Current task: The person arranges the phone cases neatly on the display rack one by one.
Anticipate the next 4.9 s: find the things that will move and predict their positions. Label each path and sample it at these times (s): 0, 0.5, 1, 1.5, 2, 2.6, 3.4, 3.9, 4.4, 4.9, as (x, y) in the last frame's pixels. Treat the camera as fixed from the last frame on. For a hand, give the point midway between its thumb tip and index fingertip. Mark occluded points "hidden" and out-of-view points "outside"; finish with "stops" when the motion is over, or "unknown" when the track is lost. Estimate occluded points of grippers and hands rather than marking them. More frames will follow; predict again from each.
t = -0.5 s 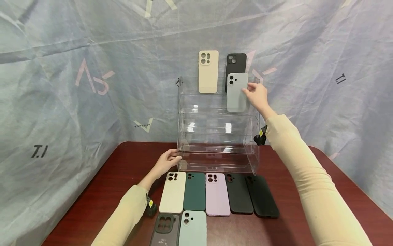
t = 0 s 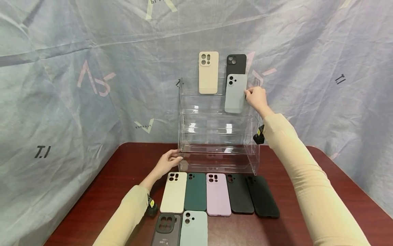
pale mint-blue phone case: (194, 233) (194, 233) (194, 233) (194, 233) (194, 233) (194, 233) (194, 233) (194, 233) (197, 240) (199, 240)
right hand: (248, 91) (250, 87) (252, 97) (248, 123) (236, 151) (222, 181) (204, 217) (205, 219) (206, 228) (212, 231)

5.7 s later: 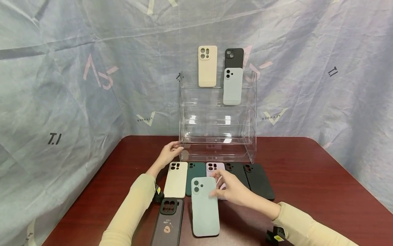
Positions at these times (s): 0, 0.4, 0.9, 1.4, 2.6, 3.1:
pale mint-blue phone case: (205, 206) (205, 202) (208, 186) (210, 173) (221, 119) (217, 99)
left hand: (183, 145) (184, 145) (184, 145) (183, 137) (183, 127) (183, 128)
right hand: (212, 186) (211, 180) (216, 167) (220, 153) (232, 101) (229, 82)

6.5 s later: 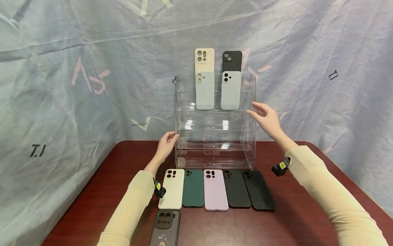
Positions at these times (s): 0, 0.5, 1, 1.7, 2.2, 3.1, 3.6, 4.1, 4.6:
left hand: (180, 133) (179, 136) (179, 141) (179, 146) (179, 147) (170, 165) (169, 188) (168, 208) (166, 215)
right hand: (252, 107) (257, 127) (255, 140) (255, 145) stops

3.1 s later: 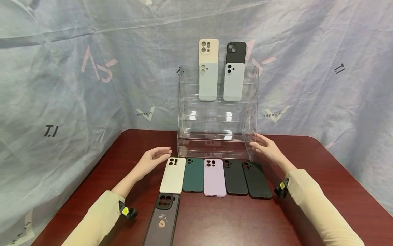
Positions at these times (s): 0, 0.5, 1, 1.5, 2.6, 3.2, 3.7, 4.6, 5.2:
dark translucent phone case with cartoon print: (163, 219) (163, 219) (163, 219) (164, 221) (170, 217) (179, 201) (190, 182) (206, 138) (218, 114)
left hand: (172, 153) (170, 174) (168, 192) (167, 199) (173, 196) (182, 177) (192, 159) (204, 119) (215, 95)

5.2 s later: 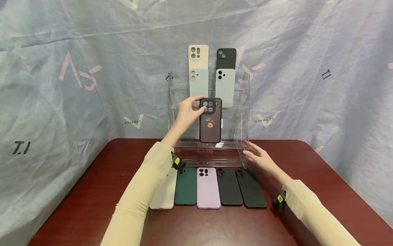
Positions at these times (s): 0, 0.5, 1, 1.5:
dark translucent phone case with cartoon print: (211, 120) (215, 107) (219, 101) (224, 108)
left hand: (206, 101) (209, 90) (215, 87) (220, 91)

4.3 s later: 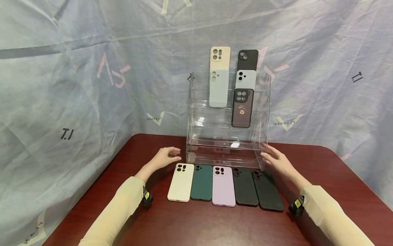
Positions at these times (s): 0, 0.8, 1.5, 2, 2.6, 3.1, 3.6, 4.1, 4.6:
cream white phone case: (181, 182) (180, 184) (180, 181) (176, 161) (187, 138) (196, 122) (202, 110) (209, 105) (215, 102)
left hand: (183, 154) (181, 168) (179, 164) (176, 142) (183, 120) (189, 104) (196, 93) (203, 90) (210, 88)

